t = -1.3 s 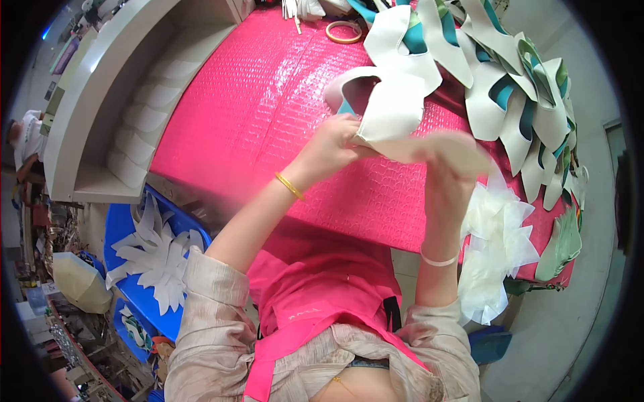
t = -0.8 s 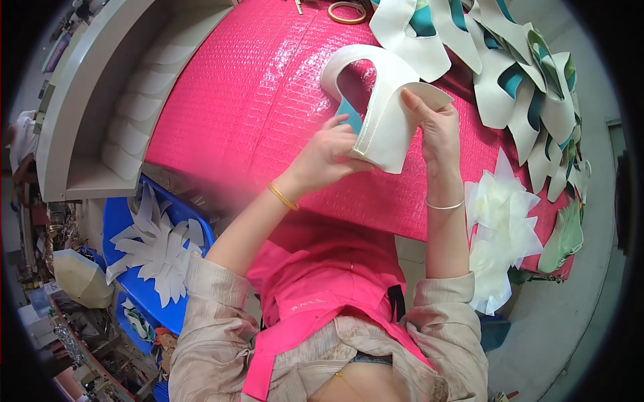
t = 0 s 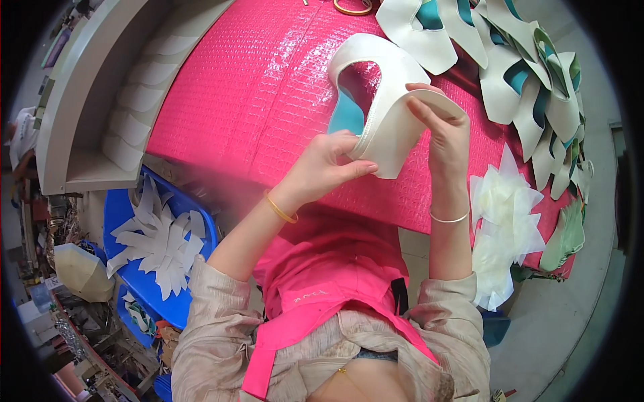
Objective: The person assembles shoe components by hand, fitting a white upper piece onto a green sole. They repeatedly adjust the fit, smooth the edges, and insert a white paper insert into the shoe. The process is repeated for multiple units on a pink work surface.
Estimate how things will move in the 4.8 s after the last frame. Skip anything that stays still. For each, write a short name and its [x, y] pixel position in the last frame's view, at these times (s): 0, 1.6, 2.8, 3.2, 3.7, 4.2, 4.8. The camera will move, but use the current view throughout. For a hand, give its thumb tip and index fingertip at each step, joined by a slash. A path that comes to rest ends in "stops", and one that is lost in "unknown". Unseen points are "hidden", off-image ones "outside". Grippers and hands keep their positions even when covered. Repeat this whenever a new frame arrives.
white shoe upper with green and teal lining: [392, 109] [413, 129] [428, 137] [377, 91] [362, 94] [368, 78] [377, 109]
left hand: [370, 170]/[376, 156] [379, 198]/[383, 174] [391, 183]/[394, 168] [348, 63]/[362, 68] [334, 50]/[349, 67] [342, 71]/[349, 79] [397, 174]/[400, 160]
right hand: [410, 102]/[412, 90] [425, 130]/[432, 112] [457, 105]/[451, 103] [383, 132]/[383, 101] [381, 131]/[364, 124] [383, 119]/[362, 115] [432, 102]/[399, 125]

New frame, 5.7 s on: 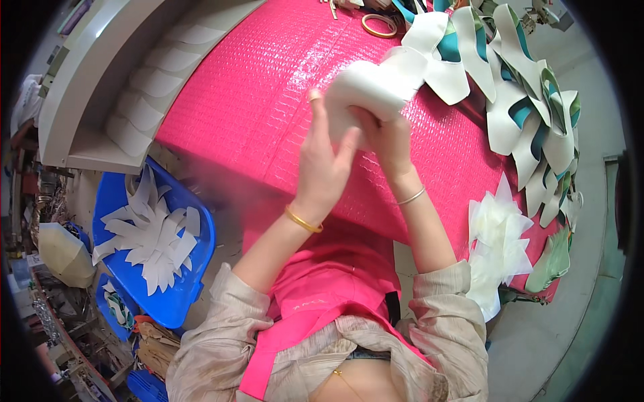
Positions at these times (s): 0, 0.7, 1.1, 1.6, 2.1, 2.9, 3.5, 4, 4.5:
white shoe upper with green and teal lining: [370, 88] [347, 109] [387, 83] [381, 86] [377, 113] [369, 147] [351, 136] [418, 106] [353, 134]
left hand: [362, 131]/[318, 94] [266, 74]/[344, 57] [308, 10]/[393, 20] [373, 158]/[390, 135] [355, 154]/[382, 132] [332, 164]/[319, 137] [375, 184]/[376, 169] [386, 118]/[382, 116] [357, 174]/[361, 167]
right hand: [355, 116]/[357, 104] [377, 90]/[368, 107] [403, 56]/[410, 31] [451, 74]/[428, 80] [413, 58]/[407, 77] [430, 159]/[450, 153] [417, 181]/[408, 164] [428, 119]/[421, 106] [400, 166]/[396, 164]

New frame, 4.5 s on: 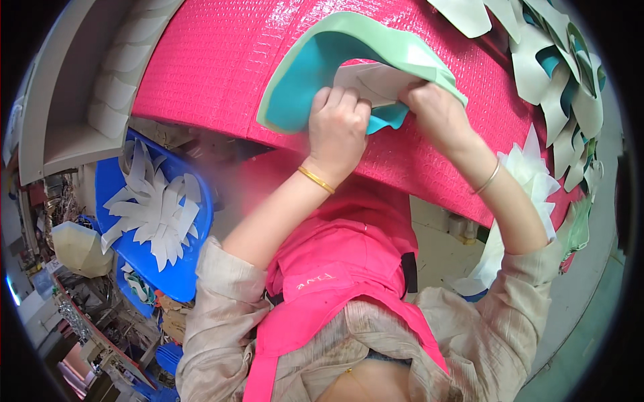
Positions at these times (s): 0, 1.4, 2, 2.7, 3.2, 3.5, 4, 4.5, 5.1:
white shoe upper with green and teal lining: [352, 68] [340, 72] [334, 72] [348, 68] [346, 70] [345, 70] [349, 65] [389, 54] [431, 54]
left hand: [362, 116]/[366, 106] [378, 129]/[381, 106] [385, 139]/[377, 117] [387, 135]/[381, 104] [385, 135]/[384, 105] [396, 128]/[398, 100] [416, 121]/[419, 98] [433, 113]/[437, 93] [414, 118]/[414, 109]
right hand: [415, 106]/[409, 103] [395, 94]/[395, 80] [395, 98]/[384, 92] [420, 92]/[421, 83] [408, 84]/[411, 74] [410, 81]/[412, 70] [429, 84]/[426, 71] [437, 62]/[433, 44] [446, 88]/[438, 74]

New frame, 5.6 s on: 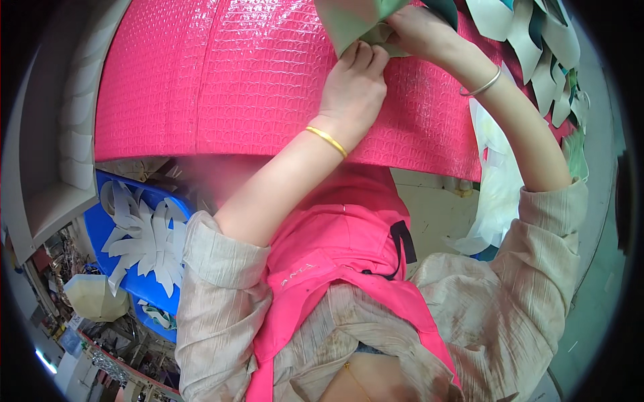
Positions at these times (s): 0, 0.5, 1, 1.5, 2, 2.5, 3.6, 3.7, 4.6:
white shoe upper with green and teal lining: [367, 18] [401, 3] [337, 36] [330, 42] [330, 42] [321, 46] [331, 41] [332, 39] [316, 40]
left hand: [378, 78]/[380, 56] [375, 77]/[369, 73] [313, 124]/[319, 105] [333, 127]/[337, 100] [317, 139]/[324, 111] [339, 135]/[338, 103] [381, 104]/[370, 72] [387, 102]/[376, 71] [282, 142]/[274, 132]
right hand: [380, 42]/[380, 23] [432, 45]/[423, 35] [337, 82]/[332, 58] [351, 83]/[347, 65] [373, 85]/[349, 61] [344, 80]/[328, 65] [366, 48]/[348, 36] [365, 45]/[343, 35] [319, 130]/[296, 87]

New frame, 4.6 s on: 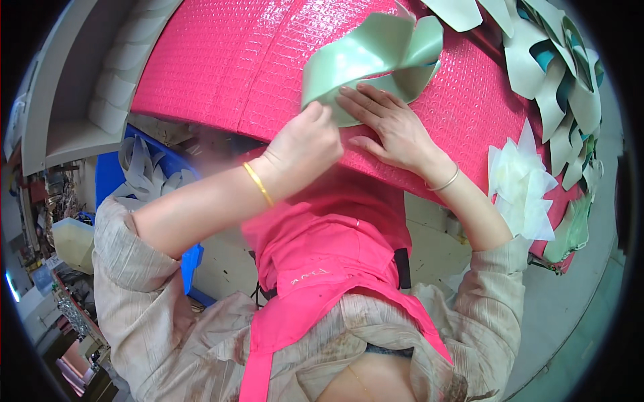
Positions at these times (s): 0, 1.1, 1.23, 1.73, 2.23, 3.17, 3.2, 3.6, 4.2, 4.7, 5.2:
white shoe upper with green and teal lining: [372, 60] [379, 78] [384, 71] [413, 69] [397, 97] [325, 90] [320, 87] [342, 96] [369, 108] [374, 147] [372, 74]
left hand: [319, 141]/[315, 130] [386, 170]/[395, 133] [398, 171]/[406, 137] [397, 161]/[396, 150] [362, 203]/[361, 183] [298, 42]/[275, 39] [304, 43]/[282, 43] [324, 33]/[307, 42] [336, 44]/[307, 24] [310, 151]/[316, 145] [351, 177]/[340, 156]
right hand: [354, 140]/[344, 96] [436, 169]/[428, 146] [434, 168]/[427, 145] [426, 176]/[427, 156] [404, 197]/[419, 184] [340, 86]/[338, 76] [341, 93]/[338, 84] [368, 106]/[362, 95] [412, 85]/[404, 77] [421, 131]/[414, 123] [385, 49]/[386, 39]

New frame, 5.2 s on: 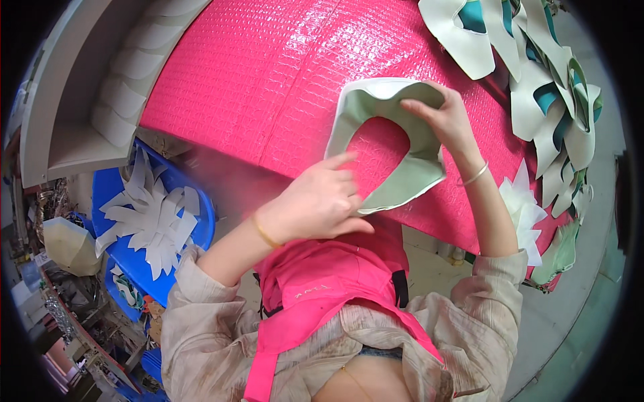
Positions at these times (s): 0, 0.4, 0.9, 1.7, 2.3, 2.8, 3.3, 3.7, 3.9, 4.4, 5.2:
white shoe upper with green and teal lining: [397, 126] [380, 155] [391, 161] [404, 164] [407, 149] [402, 173] [402, 176] [405, 176] [408, 177] [414, 174] [408, 183]
left hand: [371, 222]/[363, 203] [375, 206]/[376, 189] [372, 189]/[373, 160] [387, 159]/[395, 136] [417, 268]/[410, 253] [383, 187]/[390, 162] [394, 181]/[402, 154] [406, 175]/[414, 150] [412, 171]/[418, 148] [416, 168]/[418, 153] [454, 149]/[454, 140]
right hand: [410, 99]/[411, 87] [407, 124]/[399, 93] [372, 136]/[369, 122] [404, 126]/[399, 108] [416, 143]/[411, 129] [409, 138]/[413, 124] [404, 134]/[414, 122] [412, 132]/[422, 118] [423, 136]/[425, 119] [440, 159]/[441, 141] [438, 191]/[434, 175]

